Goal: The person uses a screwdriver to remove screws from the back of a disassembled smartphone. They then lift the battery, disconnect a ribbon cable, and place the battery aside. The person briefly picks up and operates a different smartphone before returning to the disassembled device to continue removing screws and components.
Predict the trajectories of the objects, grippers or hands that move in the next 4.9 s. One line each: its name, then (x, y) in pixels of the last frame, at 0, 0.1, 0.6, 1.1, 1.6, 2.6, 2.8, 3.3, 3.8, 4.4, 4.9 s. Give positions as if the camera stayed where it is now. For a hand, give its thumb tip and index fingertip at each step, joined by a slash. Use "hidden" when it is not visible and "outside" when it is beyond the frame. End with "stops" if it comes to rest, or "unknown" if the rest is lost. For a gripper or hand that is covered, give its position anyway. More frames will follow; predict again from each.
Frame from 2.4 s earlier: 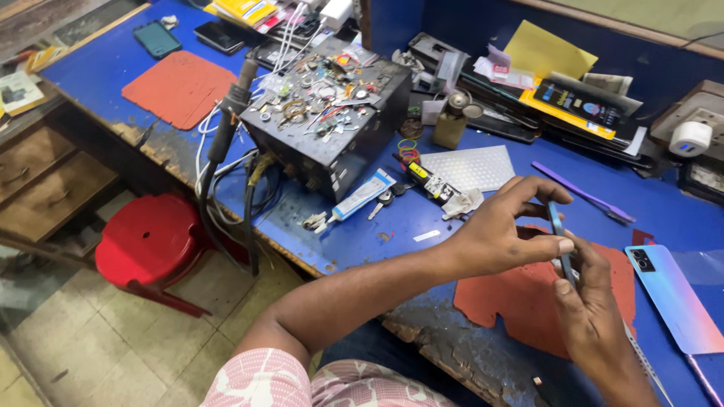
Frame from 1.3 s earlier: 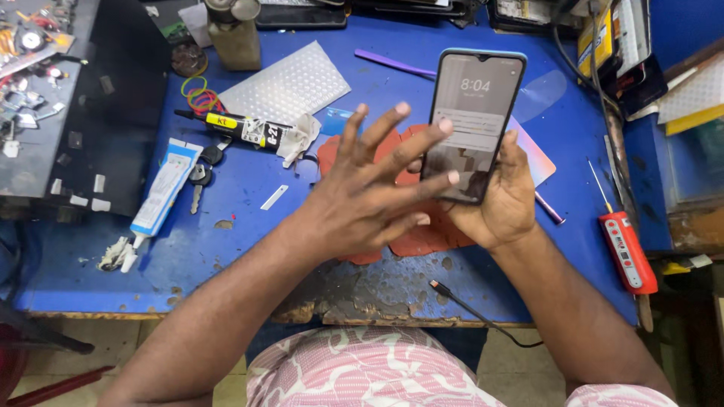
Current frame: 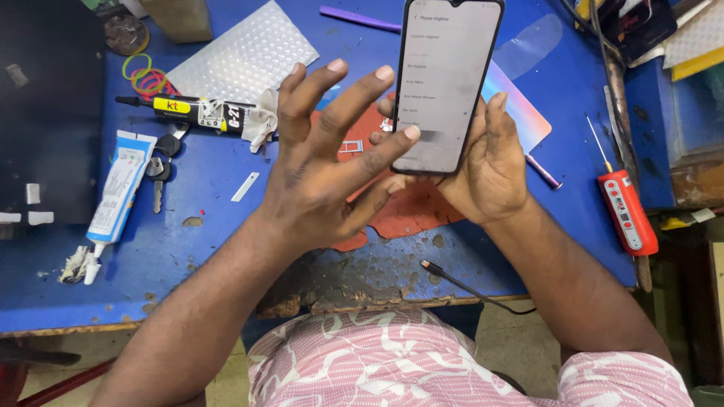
smartphone with back cover removed: (445, 86) (446, 87) (451, 85) (425, 99) (430, 105) (428, 101) (429, 100) (363, 210) (382, 198) (403, 195) (389, 201)
gold precision screwdriver: hidden hidden hidden hidden hidden hidden hidden (442, 171) (462, 136) (462, 113) (453, 118)
left hand: (398, 181)/(411, 140) (399, 172)/(416, 131) (390, 167)/(408, 130) (393, 165)/(401, 98) (384, 155)/(382, 95) (405, 180)/(419, 133) (387, 160)/(402, 121) (264, 75)/(260, 41) (326, 152)/(321, 134) (355, 236)/(365, 165) (361, 178)/(353, 143)
right hand: (512, 91)/(419, 75) (513, 92)/(417, 77) (517, 95)/(422, 73) (490, 106)/(408, 85) (497, 109)/(410, 88) (496, 109)/(416, 83) (496, 108)/(414, 91) (385, 244)/(349, 201) (470, 153)/(466, 130) (460, 125)/(471, 70) (441, 136)/(449, 91)

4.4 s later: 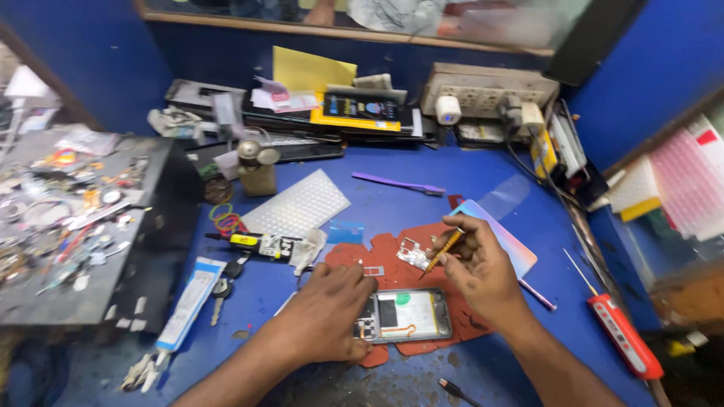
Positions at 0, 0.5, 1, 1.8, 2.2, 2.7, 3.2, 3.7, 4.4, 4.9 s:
smartphone with back cover removed: (402, 315) (383, 317) stops
gold precision screwdriver: (443, 250) (438, 253) (427, 256) (425, 262) (418, 267) (418, 276) (410, 284) (398, 306) hidden hidden
left hand: (360, 350)/(370, 288) (366, 298)/(361, 271) (365, 280)/(365, 265) (347, 273)/(355, 262) (366, 295)/(363, 274) (368, 296)/(359, 288) (369, 297)/(359, 289) (342, 279)/(349, 268) (341, 275)/(350, 263) (339, 266)/(348, 253)
right hand: (442, 259)/(446, 222) (429, 267)/(432, 235) (423, 266)/(428, 241) (424, 271)/(434, 251) (412, 271)/(436, 256) (412, 281)/(438, 266) (403, 288)/(424, 271) (399, 310)/(404, 293) (384, 318)/(385, 298) (374, 309)/(377, 288)

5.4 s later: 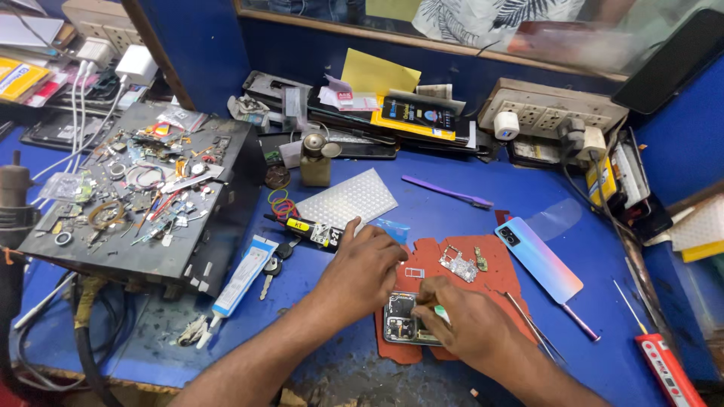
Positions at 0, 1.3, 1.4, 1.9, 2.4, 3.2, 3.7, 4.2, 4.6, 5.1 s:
gold precision screwdriver: hidden (426, 309) (425, 309) (424, 312) (422, 314) (468, 264) (466, 264) (469, 269) (463, 278) (467, 275)
left hand: (389, 269)/(404, 260) (388, 271)/(400, 262) (388, 271)/(400, 262) (391, 271)/(400, 263) (386, 271)/(397, 263) (391, 266)/(399, 259) (416, 289)/(417, 270) (423, 285)/(415, 278) stops
right hand: (418, 316)/(426, 298) (424, 323)/(419, 300) (426, 324)/(420, 299) (425, 325)/(419, 302) (423, 326)/(416, 304) (462, 273)/(473, 250) (454, 273)/(480, 252) (458, 281)/(482, 260) (451, 285)/(471, 269) (453, 282)/(479, 268)

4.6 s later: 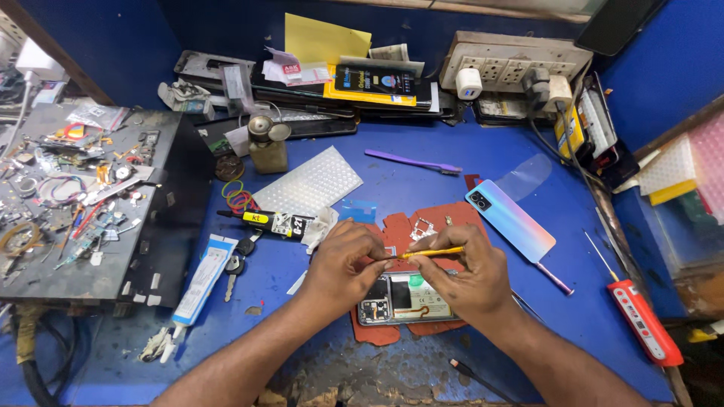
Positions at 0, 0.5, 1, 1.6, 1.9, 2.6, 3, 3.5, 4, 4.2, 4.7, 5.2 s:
gold precision screwdriver: (430, 252) (433, 249) (436, 245) (435, 250) (431, 253) (429, 254) (439, 248) (410, 267) (403, 266) (402, 265) (396, 270) (385, 279)
left hand: (389, 264)/(376, 259) (391, 264)/(379, 258) (386, 260)/(379, 244) (385, 258)/(378, 250) (384, 259)/(376, 250) (387, 263)/(381, 252) (392, 279)/(387, 240) (344, 277)/(348, 274) (351, 281)/(348, 280) (347, 282)/(349, 279) (349, 278)/(350, 279) (347, 265)/(345, 262)
right hand: (419, 260)/(437, 242) (421, 257)/(445, 240) (426, 252)/(457, 236) (421, 257)/(452, 240) (418, 257)/(448, 243) (416, 258)/(442, 241) (428, 253)/(454, 233) (403, 275)/(419, 251) (396, 273)/(411, 253) (394, 273)/(410, 254) (387, 279)/(390, 263) (381, 291)/(383, 271)

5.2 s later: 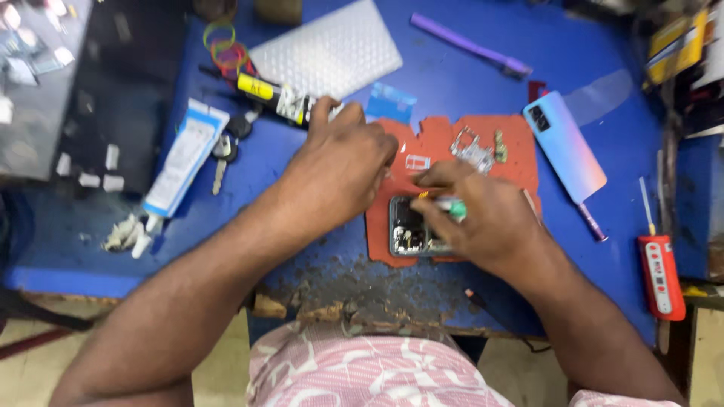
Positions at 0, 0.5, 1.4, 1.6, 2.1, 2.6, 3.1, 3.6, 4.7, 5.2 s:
gold precision screwdriver: (431, 196) (431, 194) (526, 145) (511, 154) (509, 158) (506, 161) (499, 172) (496, 178) (491, 182) (445, 231)
left hand: (383, 168)/(382, 165) (385, 166)/(383, 165) (387, 251)/(399, 181) (383, 255)/(388, 174) (404, 186)/(403, 163) (430, 192)/(433, 176) (434, 186)/(427, 174) (434, 190)/(425, 180) (423, 189)/(421, 159) (399, 128)/(391, 126)
right hand: (420, 209)/(431, 186) (421, 207)/(428, 177) (508, 157)/(549, 132) (492, 162)/(527, 139) (494, 166)/(525, 141) (487, 174)/(535, 141) (480, 182)/(521, 161) (476, 189)/(512, 170) (470, 194)/(510, 168) (433, 234)/(459, 216)

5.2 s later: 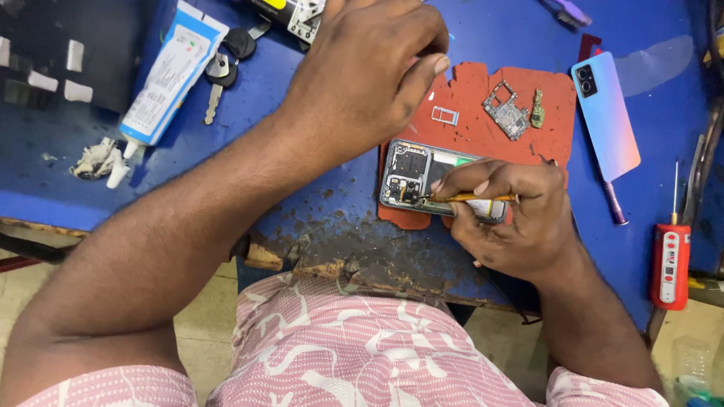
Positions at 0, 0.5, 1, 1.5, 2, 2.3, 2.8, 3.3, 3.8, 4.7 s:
gold precision screwdriver: (467, 198) (445, 198) (428, 198) hidden hidden hidden hidden (566, 107) (535, 113) (573, 136)
left hand: (435, 64)/(425, 60) (435, 67)/(427, 62) (440, 69)/(431, 60) (444, 64)/(438, 58) (445, 66)/(439, 60) (440, 66)/(437, 60) (441, 68)/(438, 65) (440, 55)/(439, 53) (442, 68)/(443, 61) (463, 146)/(457, 128)
right hand: (450, 200)/(489, 182) (428, 205)/(457, 191) (413, 202)/(443, 188) (410, 218)/(416, 205) (399, 224)/(403, 205) (391, 217)/(402, 206) (394, 222)/(395, 200) (526, 107)/(591, 74) (510, 122)/(561, 86) (540, 138)/(613, 129)

